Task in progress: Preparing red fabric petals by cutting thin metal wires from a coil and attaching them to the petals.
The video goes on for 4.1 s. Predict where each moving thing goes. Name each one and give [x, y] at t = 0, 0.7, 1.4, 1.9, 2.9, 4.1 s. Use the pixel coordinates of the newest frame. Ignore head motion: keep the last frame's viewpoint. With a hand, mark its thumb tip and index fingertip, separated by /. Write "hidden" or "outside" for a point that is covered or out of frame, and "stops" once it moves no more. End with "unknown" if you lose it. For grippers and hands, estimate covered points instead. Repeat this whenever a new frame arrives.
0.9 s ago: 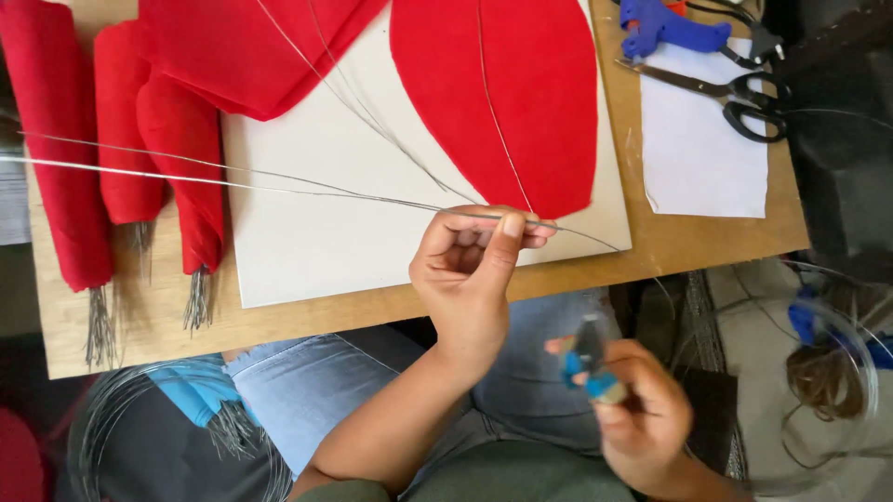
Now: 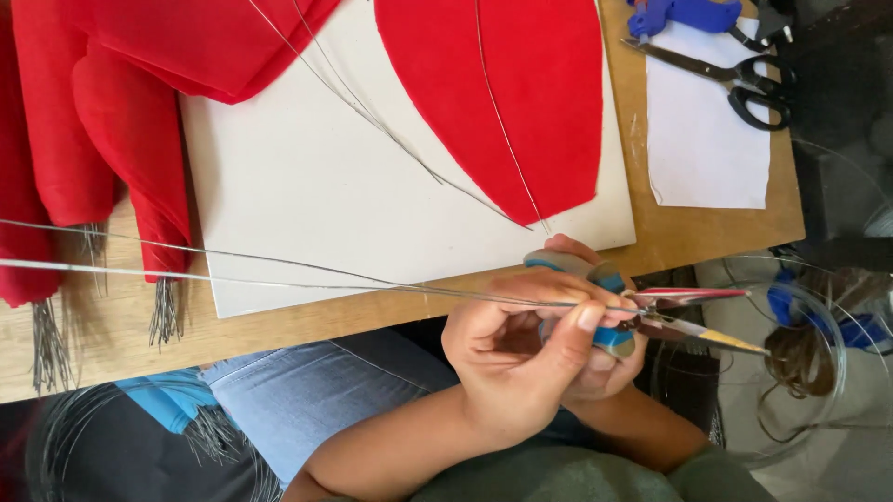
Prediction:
blue-handled pliers: [614, 315] [640, 314] [632, 310] [621, 303] [613, 304] [620, 289]
pair of thin metal wires: [307, 278] [352, 305] [336, 302] [326, 293] [328, 299] [392, 223]
long wire strand from coil: [795, 363] [828, 391] [817, 402] [821, 414] [828, 420] [773, 317]
left hand: [594, 311]/[599, 314] [627, 345]/[624, 340] [605, 329]/[603, 329] [586, 319]/[576, 309] [577, 315]/[583, 312] [581, 249]/[572, 253]
right hand: [601, 319]/[566, 315] [629, 322]/[586, 289] [615, 308]/[595, 291] [621, 302]/[599, 271] [612, 293]/[554, 263] [560, 259]/[570, 263]

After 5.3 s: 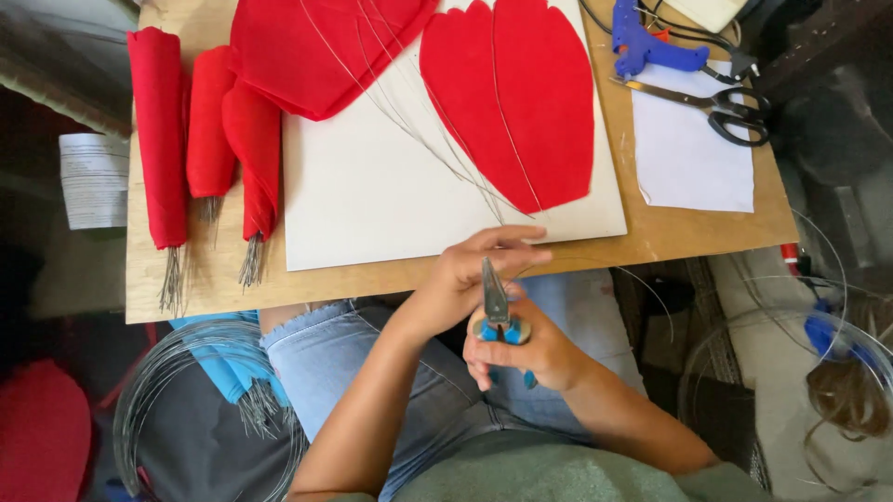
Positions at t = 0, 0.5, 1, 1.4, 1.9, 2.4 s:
blue-handled pliers: [500, 323] [506, 362] [694, 143] [678, 138] [672, 158] [672, 158]
long wire strand from coil: [621, 271] [628, 287] [473, 284] [481, 265] [482, 250] [480, 260]
left hand: [531, 288]/[549, 253] [538, 310]/[549, 301] [428, 224]/[453, 212] [453, 208]/[485, 195] [483, 221]/[487, 201] [479, 223]/[486, 209]
right hand: [467, 357]/[474, 357] [469, 376]/[487, 365] [683, 162]/[706, 132] [649, 161]/[697, 139] [500, 275]/[477, 272] [496, 289]/[476, 305]

